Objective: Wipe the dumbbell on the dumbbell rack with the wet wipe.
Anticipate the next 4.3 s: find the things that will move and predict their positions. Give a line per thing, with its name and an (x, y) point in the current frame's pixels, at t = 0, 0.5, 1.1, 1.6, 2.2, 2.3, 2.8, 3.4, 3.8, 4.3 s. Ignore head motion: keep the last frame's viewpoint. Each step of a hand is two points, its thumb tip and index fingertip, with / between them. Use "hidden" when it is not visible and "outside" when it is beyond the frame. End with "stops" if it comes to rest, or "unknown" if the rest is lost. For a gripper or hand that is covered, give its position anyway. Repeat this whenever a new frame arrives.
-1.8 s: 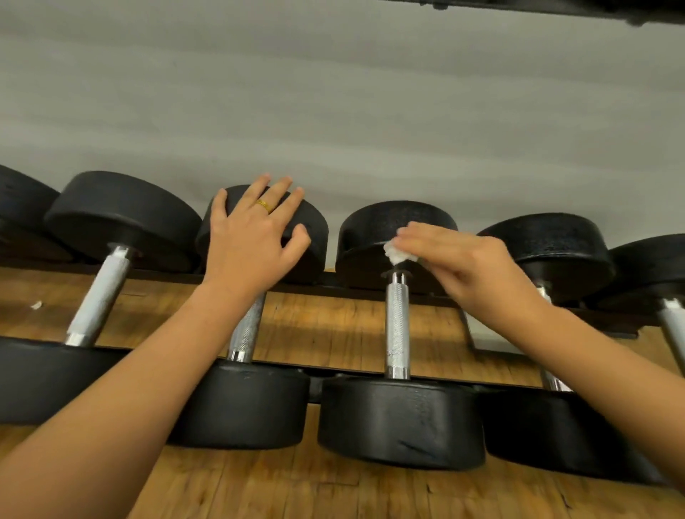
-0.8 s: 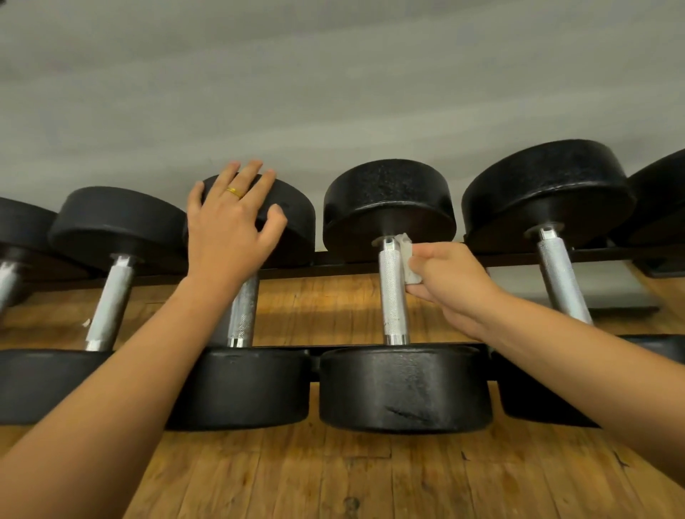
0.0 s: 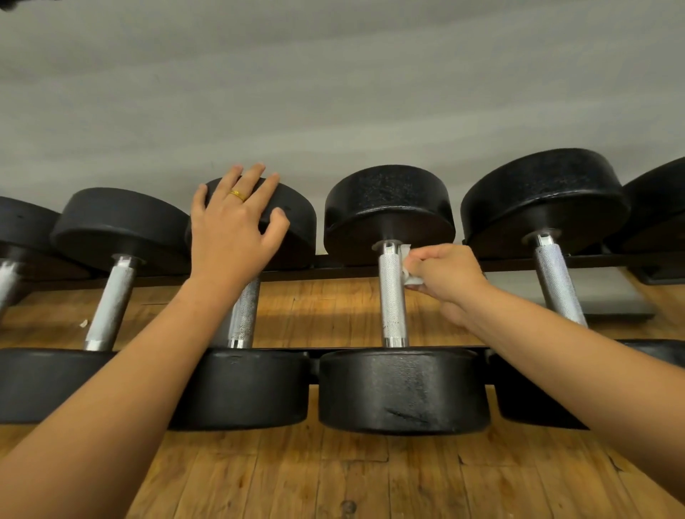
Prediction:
white wet wipe: (410, 266) (411, 278) (413, 295) (421, 328) (410, 266) (405, 273) (407, 269) (410, 283) (413, 330) (402, 257)
right hand: (403, 263)/(400, 257) (411, 277)/(401, 277) (407, 300)/(401, 294) (414, 332)/(407, 330) (404, 257)/(401, 253) (400, 267)/(397, 264) (402, 261)/(403, 253) (404, 275)/(401, 273) (405, 327)/(404, 323) (398, 248)/(398, 244)

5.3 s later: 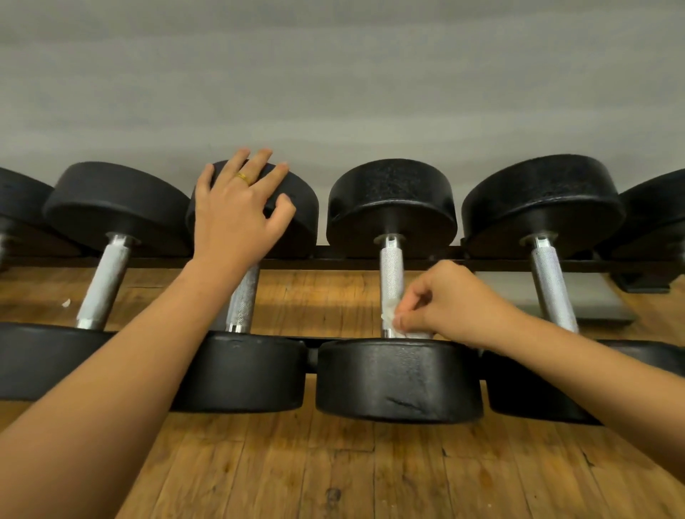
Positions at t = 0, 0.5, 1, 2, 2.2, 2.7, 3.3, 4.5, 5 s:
white wet wipe: (400, 324) (395, 302) (400, 259) (385, 253) (380, 262) (379, 300) (384, 317) (374, 277) (371, 280)
right hand: (394, 318)/(399, 319) (393, 295)/(395, 299) (397, 252)/(393, 245) (402, 258)/(378, 237) (414, 271)/(378, 255) (423, 298)/(376, 293) (431, 316)/(381, 313) (422, 268)/(357, 267) (424, 291)/(359, 294)

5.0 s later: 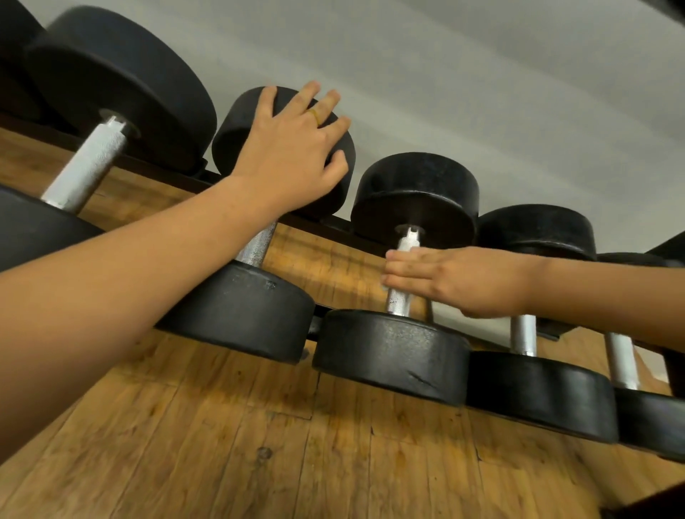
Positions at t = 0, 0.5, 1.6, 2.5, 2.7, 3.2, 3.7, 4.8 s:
white wet wipe: (390, 263) (388, 264) (387, 277) (499, 356) (481, 378) (471, 360) (469, 353) (436, 321)
left hand: (339, 146)/(338, 113) (339, 144)/(339, 115) (338, 144)/(338, 116) (345, 166)/(349, 142) (343, 167)/(347, 137) (347, 170)/(353, 140) (342, 179)/(353, 144) (343, 176)/(354, 142)
right hand: (436, 288)/(380, 273) (434, 269)/(386, 260) (406, 321)/(376, 313) (514, 355)/(509, 339) (482, 382)/(484, 368) (467, 392)/(484, 359) (476, 376)/(486, 355) (439, 344)/(457, 319)

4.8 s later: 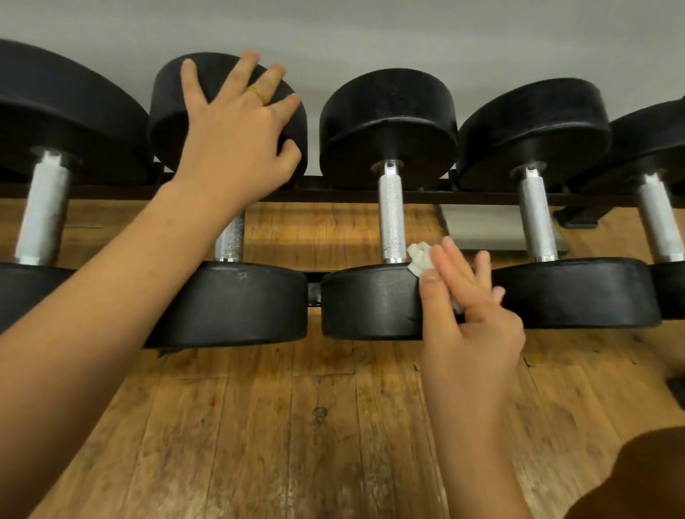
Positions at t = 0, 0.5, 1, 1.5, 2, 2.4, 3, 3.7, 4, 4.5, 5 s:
white wet wipe: (422, 260) (414, 285) (363, 290) (366, 311) (334, 332) (371, 311) (415, 285) (419, 249) (326, 117) (323, 96) (291, 97)
left hand: (290, 134)/(290, 90) (292, 133)/(288, 94) (290, 133)/(288, 91) (282, 135)/(284, 95) (281, 133)/(282, 96) (282, 136)/(285, 93) (290, 142)/(288, 97) (287, 121)/(284, 89) (253, 66)/(244, 78) (269, 50)/(267, 70) (69, 110)/(118, 115)
right hand: (430, 282)/(442, 251) (440, 317)/(414, 268) (382, 297)/(350, 273) (393, 316)/(353, 298) (363, 372)/(332, 303) (425, 380)/(384, 299) (446, 369)/(423, 273) (425, 230)/(407, 230) (344, 112)/(333, 91) (329, 93)/(334, 85) (298, 88)/(304, 94)

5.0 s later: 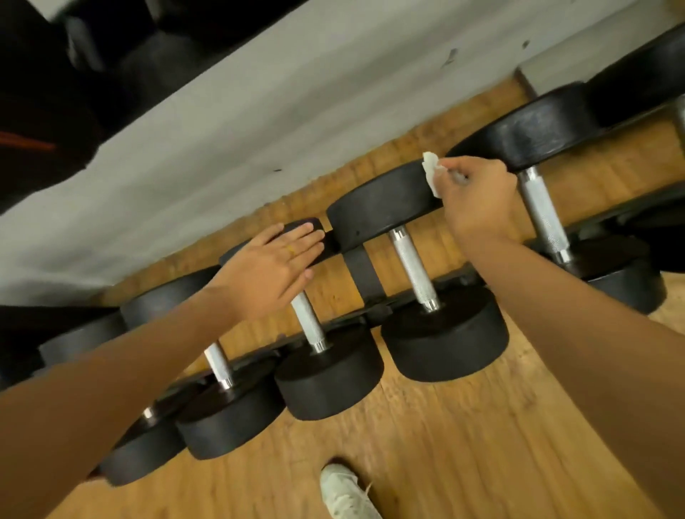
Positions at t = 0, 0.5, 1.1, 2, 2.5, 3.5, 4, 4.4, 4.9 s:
white wet wipe: (432, 172) (429, 162) (435, 170) (430, 158) (433, 168) (425, 181) (407, 163) (393, 167) (376, 186)
right hand: (440, 168)/(438, 161) (429, 168)/(431, 164) (439, 177)/(441, 167) (440, 158)/(435, 153) (438, 172)/(438, 164) (432, 188)/(429, 181) (414, 171)/(411, 163) (406, 179)/(402, 166) (362, 225)/(387, 175)

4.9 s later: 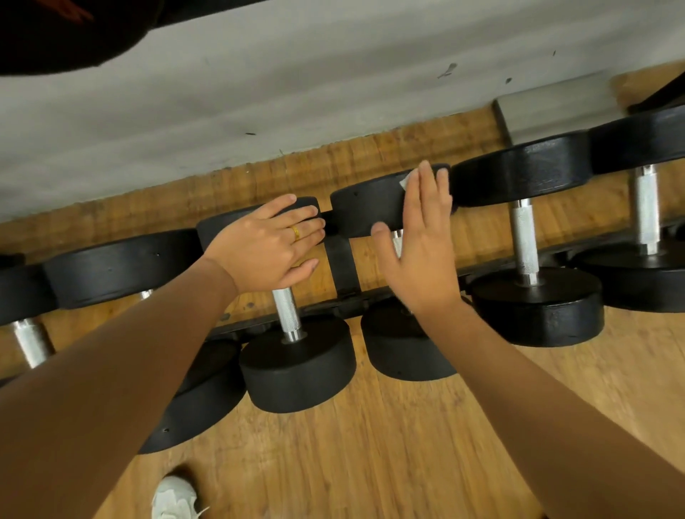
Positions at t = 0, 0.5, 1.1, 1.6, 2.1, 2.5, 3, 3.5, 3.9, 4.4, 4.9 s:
white wet wipe: (408, 182) (374, 195) (392, 195) (359, 207) (367, 208) (374, 209) (440, 253) (413, 242) (419, 259) (419, 244) (420, 258)
left hand: (316, 250)/(318, 221) (316, 250)/(316, 221) (301, 240)/(306, 203) (295, 227)/(296, 194) (295, 228)/(296, 195) (298, 236)/(300, 202) (312, 252)/(315, 218) stops
right hand: (385, 219)/(420, 173) (369, 242)/(373, 189) (387, 252)/(366, 198) (370, 261)/(332, 224) (348, 250)/(319, 209) (412, 236)/(364, 200) (447, 246)/(443, 234) (411, 240)/(409, 231) (417, 256)/(415, 245) (416, 238)/(414, 232) (418, 257)/(414, 252)

